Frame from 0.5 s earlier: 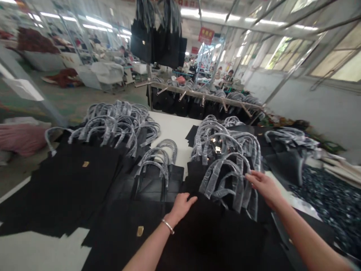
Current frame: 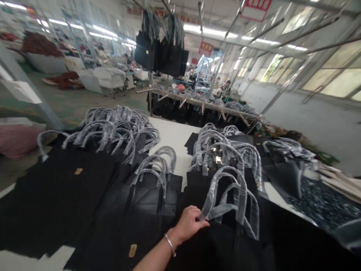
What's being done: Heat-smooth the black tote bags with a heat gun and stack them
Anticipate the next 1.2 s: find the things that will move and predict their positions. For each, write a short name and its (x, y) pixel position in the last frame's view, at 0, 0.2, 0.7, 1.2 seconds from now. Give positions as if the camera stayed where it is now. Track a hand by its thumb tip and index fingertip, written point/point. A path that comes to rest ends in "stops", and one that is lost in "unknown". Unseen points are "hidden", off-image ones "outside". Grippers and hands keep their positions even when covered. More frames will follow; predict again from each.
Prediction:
black tote bag with wrapped handles and clasp strap: (220, 248) (238, 228) (227, 208) (227, 236)
left hand: (212, 224)/(209, 221) (226, 191)/(226, 191) (211, 177)/(210, 177) (235, 230)/(242, 220)

